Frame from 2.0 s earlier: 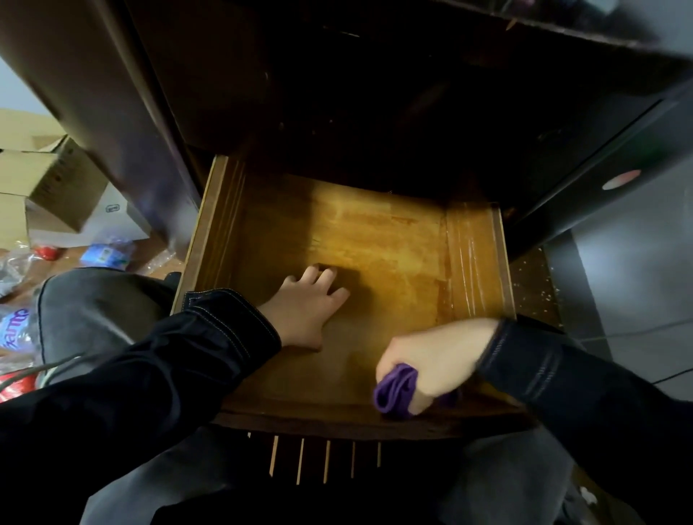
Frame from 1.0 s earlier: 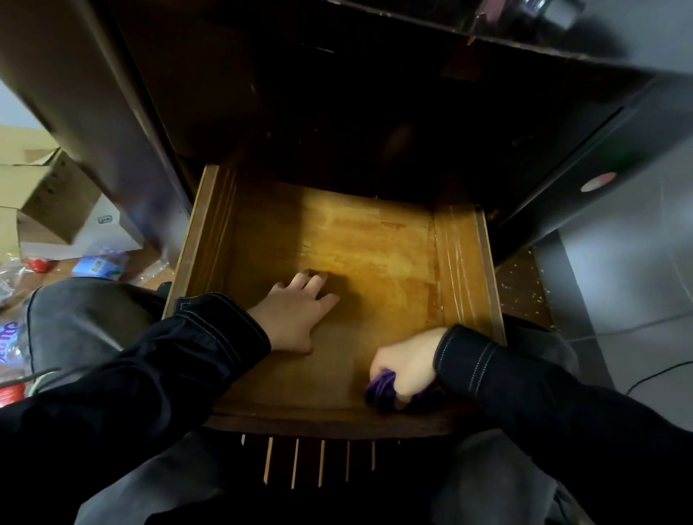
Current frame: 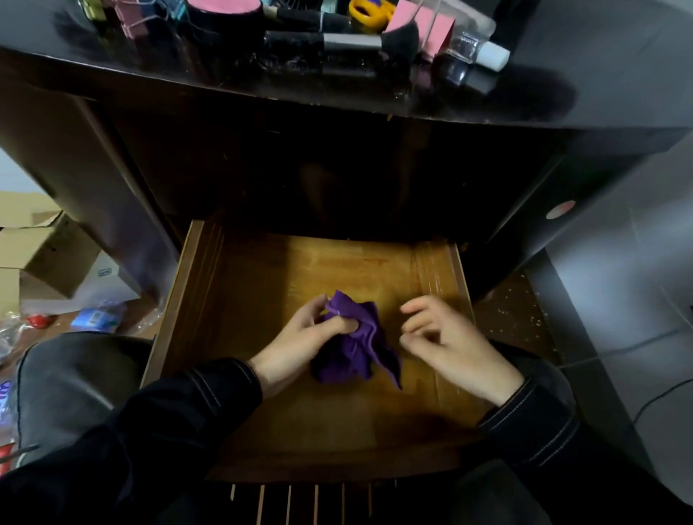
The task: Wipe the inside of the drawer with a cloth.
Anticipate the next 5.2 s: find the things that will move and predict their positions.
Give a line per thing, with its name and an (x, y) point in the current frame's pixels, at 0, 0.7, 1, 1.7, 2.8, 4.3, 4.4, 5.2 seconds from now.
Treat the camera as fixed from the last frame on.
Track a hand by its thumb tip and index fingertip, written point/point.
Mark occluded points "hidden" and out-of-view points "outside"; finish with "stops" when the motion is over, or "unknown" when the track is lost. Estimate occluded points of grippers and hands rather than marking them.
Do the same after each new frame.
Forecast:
purple cloth: (352, 342) (399, 427) (401, 429) (406, 432) (423, 424) (449, 429) (451, 426) (446, 433)
left hand: (359, 324)/(354, 315) (406, 425)/(411, 432) (406, 434)/(413, 431) (415, 437)/(424, 432) (440, 432)/(443, 433) (452, 425)/(460, 430) (456, 424)/(465, 430) (425, 427)/(433, 427)
right hand: (404, 334)/(403, 312) (426, 315)/(423, 309) (427, 315)/(425, 315) (426, 319)/(427, 321) stops

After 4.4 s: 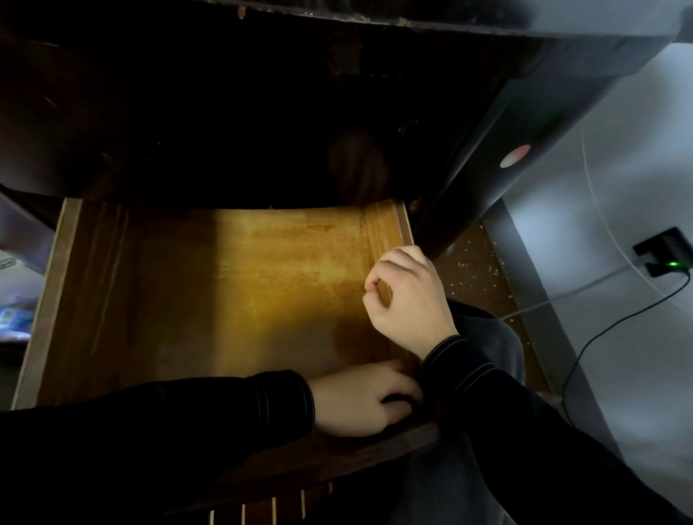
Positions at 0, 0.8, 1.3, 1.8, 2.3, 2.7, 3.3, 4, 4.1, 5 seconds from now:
purple cloth: (403, 403) (400, 406) (406, 403) (317, 358) (249, 322) (226, 287) (185, 219) (148, 222) (143, 220) (143, 205)
left hand: (407, 401)/(418, 404) (379, 403)/(388, 400) (395, 400)/(407, 398) (338, 323)/(345, 323) (240, 279)/(258, 276) (59, 265)/(40, 244) (86, 247)/(74, 238) (83, 234)/(76, 240) (84, 233)/(79, 242) (76, 225)/(71, 231)
right hand: (372, 288)/(376, 296) (372, 288)/(375, 297) (370, 289)/(377, 297) (382, 274)/(371, 274) (242, 293)/(244, 252) (210, 273)/(222, 247) (179, 228)/(180, 208) (162, 220)/(152, 223) (162, 223)/(159, 224) (148, 212)/(143, 199)

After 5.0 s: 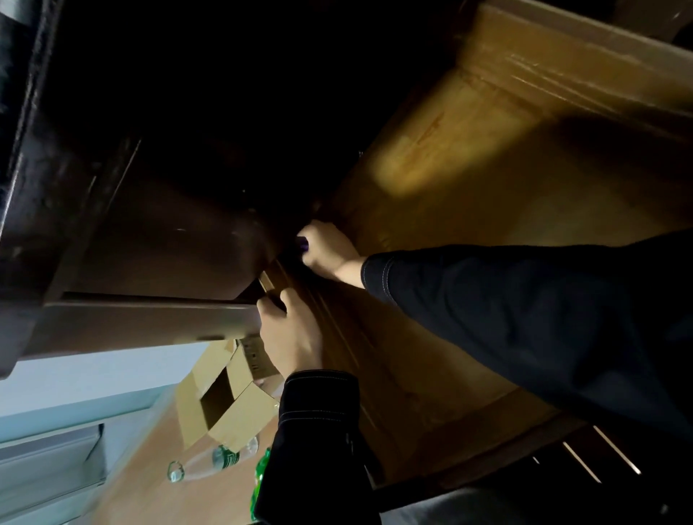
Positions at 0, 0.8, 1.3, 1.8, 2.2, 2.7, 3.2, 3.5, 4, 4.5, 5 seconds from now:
purple cloth: (300, 249) (307, 252) (288, 266) (303, 257) (302, 255) (286, 260) (302, 267) (295, 264) (306, 267) (295, 266) (304, 265)
right hand: (307, 251)/(297, 246) (318, 253)/(304, 242) (297, 252)/(297, 256) (310, 251)/(293, 239) (309, 254)/(289, 254) (287, 259)/(282, 251) (314, 267)/(293, 264) (303, 269)/(286, 261) (316, 268)/(297, 254) (307, 273)/(289, 258) (313, 271)/(296, 262)

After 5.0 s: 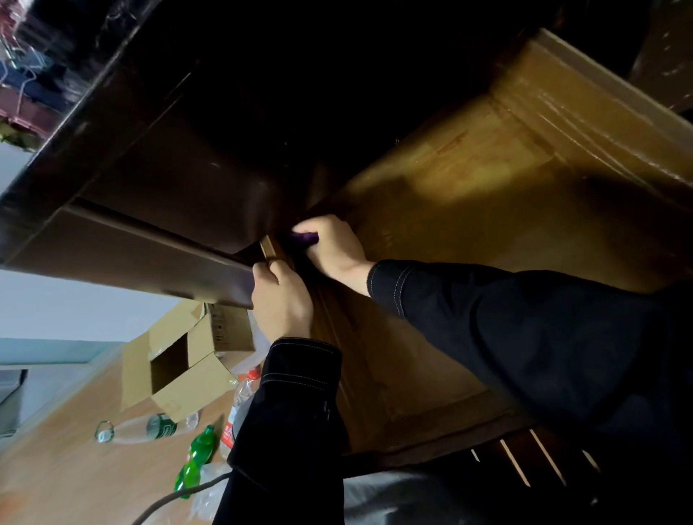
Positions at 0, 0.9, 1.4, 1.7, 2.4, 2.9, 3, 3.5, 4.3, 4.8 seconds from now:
purple cloth: (304, 240) (312, 254) (302, 247) (299, 246) (300, 247) (325, 266) (311, 252) (318, 268) (325, 275) (304, 273)
left hand: (268, 267)/(279, 275) (269, 265)/(279, 271) (269, 264)/(281, 269) (270, 263)/(282, 268) (267, 278)/(288, 293) (270, 277)/(289, 286) (270, 277)/(290, 286) (283, 296)/(297, 294) stops
right hand: (312, 247)/(297, 236) (326, 256)/(304, 244) (316, 255)/(293, 242) (314, 257)/(293, 243) (307, 263)/(291, 245) (334, 275)/(315, 266) (316, 266)/(297, 251) (322, 281)/(307, 256) (329, 280)/(312, 260) (312, 288)/(295, 261)

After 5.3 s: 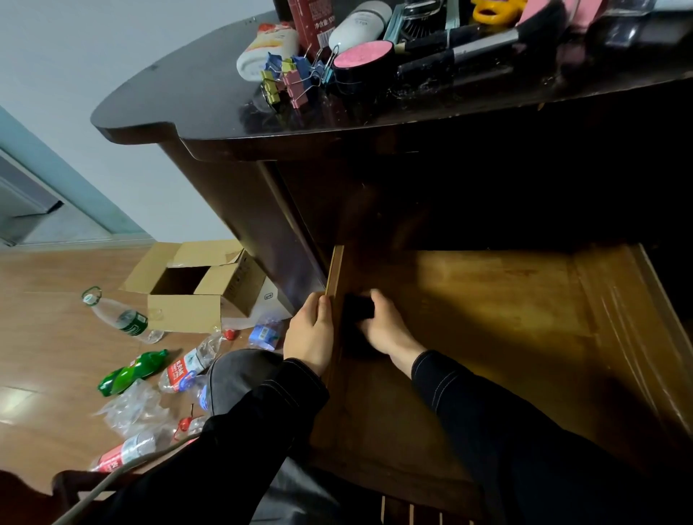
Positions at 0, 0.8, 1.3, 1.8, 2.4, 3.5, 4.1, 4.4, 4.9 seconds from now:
purple cloth: (357, 314) (356, 326) (352, 311) (355, 339) (350, 333) (351, 350) (348, 340) (350, 351) (350, 370)
right hand: (359, 319)/(353, 296) (362, 329)/(352, 303) (352, 328)/(345, 305) (360, 346)/(349, 322) (352, 348)/(344, 325) (353, 362)/(343, 336) (348, 360)/(339, 336) (346, 368)/(336, 342) (350, 379)/(339, 354)

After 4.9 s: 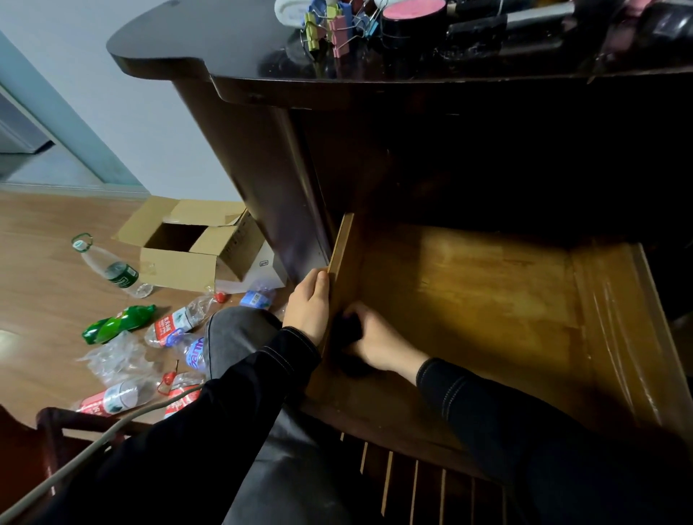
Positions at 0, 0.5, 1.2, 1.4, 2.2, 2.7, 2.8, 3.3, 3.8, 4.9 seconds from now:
purple cloth: (346, 336) (344, 343) (348, 347) (364, 286) (334, 370) (335, 367) (336, 368) (335, 377) (360, 291) (513, 303)
left hand: (323, 269)/(335, 274) (320, 270)/(330, 273) (319, 271)/(334, 277) (318, 270)/(330, 273) (319, 270)/(334, 277) (320, 269)/(334, 277) (319, 269)/(332, 276) (319, 269)/(334, 276) (320, 270)/(332, 276) (525, 296)/(500, 288)
right hand: (346, 344)/(337, 320) (344, 353)/(333, 328) (348, 347)/(343, 326) (374, 290)/(374, 273) (338, 381)/(335, 357) (323, 391)/(328, 363) (331, 383)/(334, 357) (332, 393)/(317, 382) (373, 292)/(370, 282) (619, 296)/(597, 291)

